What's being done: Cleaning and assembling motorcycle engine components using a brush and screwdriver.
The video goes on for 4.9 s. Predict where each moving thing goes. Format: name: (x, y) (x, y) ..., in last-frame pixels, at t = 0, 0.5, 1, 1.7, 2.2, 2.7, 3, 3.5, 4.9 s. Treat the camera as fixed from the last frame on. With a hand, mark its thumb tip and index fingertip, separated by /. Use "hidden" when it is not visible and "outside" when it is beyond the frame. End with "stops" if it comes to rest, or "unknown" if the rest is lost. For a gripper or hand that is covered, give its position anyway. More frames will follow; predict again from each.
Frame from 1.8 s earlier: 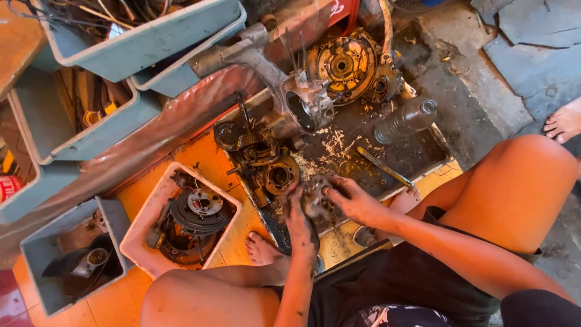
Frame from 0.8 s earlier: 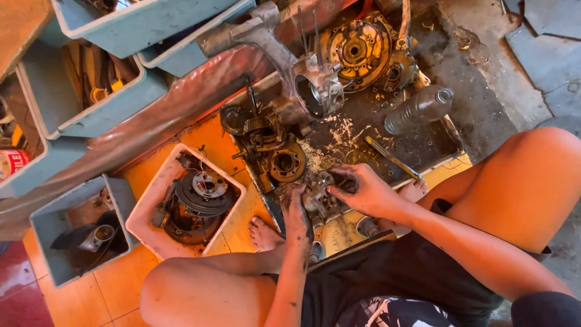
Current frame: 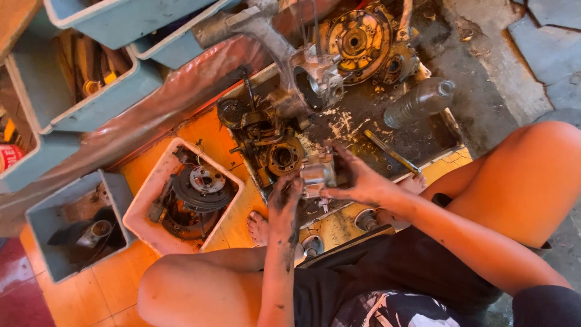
greasy metal carburetor: (318, 176) (337, 180) (341, 179) (339, 189) (328, 192) (282, 182) (261, 189) (267, 189) (269, 176)
long screwdriver with black and yellow handle: hidden hidden hidden hidden hidden hidden (329, 147) (338, 152) (411, 141)
left hand: (301, 181)/(303, 175) (334, 198)/(334, 185) (335, 201)/(307, 171) (350, 211)/(322, 163) (345, 205)/(320, 167) (291, 206)/(274, 183) (233, 193)/(245, 162) (198, 192)/(247, 160) (263, 181)/(252, 169)
right hand: (311, 205)/(322, 147) (345, 192)/(336, 154) (381, 179)/(348, 152) (358, 181)/(338, 165) (334, 193)/(319, 182) (334, 154)/(325, 152) (321, 164)/(327, 164) (329, 174)/(345, 164) (432, 146)/(419, 134)

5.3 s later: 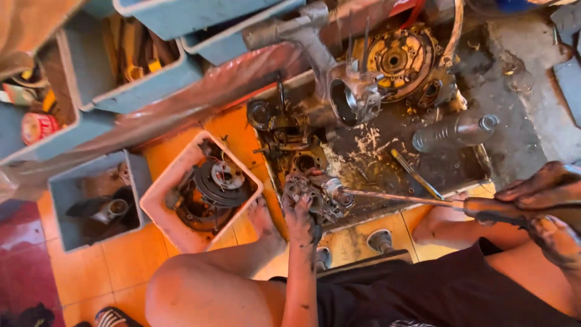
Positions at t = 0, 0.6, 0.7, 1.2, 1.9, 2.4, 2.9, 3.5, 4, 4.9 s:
greasy metal carburetor: (318, 196) (323, 196) (323, 196) (305, 193) (351, 219) (339, 209) (338, 207) (316, 197) stops
long screwdriver with black and yellow handle: (458, 204) (447, 199) (447, 197) (430, 157) (405, 184) (419, 168) (424, 159) (429, 183) (412, 197) (414, 169)
left hand: (310, 190)/(298, 174) (313, 191)/(311, 172) (313, 189)/(313, 173) (276, 186)/(291, 174) (362, 221)/(340, 168) (350, 211)/(320, 164) (344, 200)/(310, 159) (306, 186)/(312, 179) (306, 188)/(303, 178) (307, 195)/(307, 174)
right hand: (539, 234)/(508, 194) (530, 215)/(504, 195) (533, 214)/(506, 192) (452, 175)/(446, 152) (428, 188)/(428, 181) (459, 170)/(458, 169) (483, 152)/(473, 157) (476, 197)/(453, 171) (460, 209)/(449, 199) (456, 194)/(434, 165)

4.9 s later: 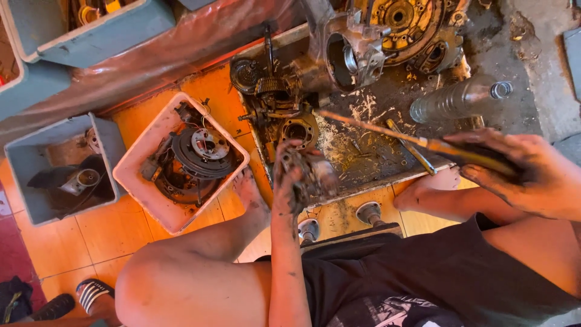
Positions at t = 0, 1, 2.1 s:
greasy metal carburetor: (309, 174) (329, 176) (330, 170)
long screwdriver with black and yellow handle: (421, 143) (388, 115) (416, 104)
left hand: (301, 170)/(301, 147) (321, 158)/(327, 157) (333, 161)/(314, 164)
right hand: (466, 172)/(444, 139) (382, 169)/(392, 169) (420, 138)/(417, 130)

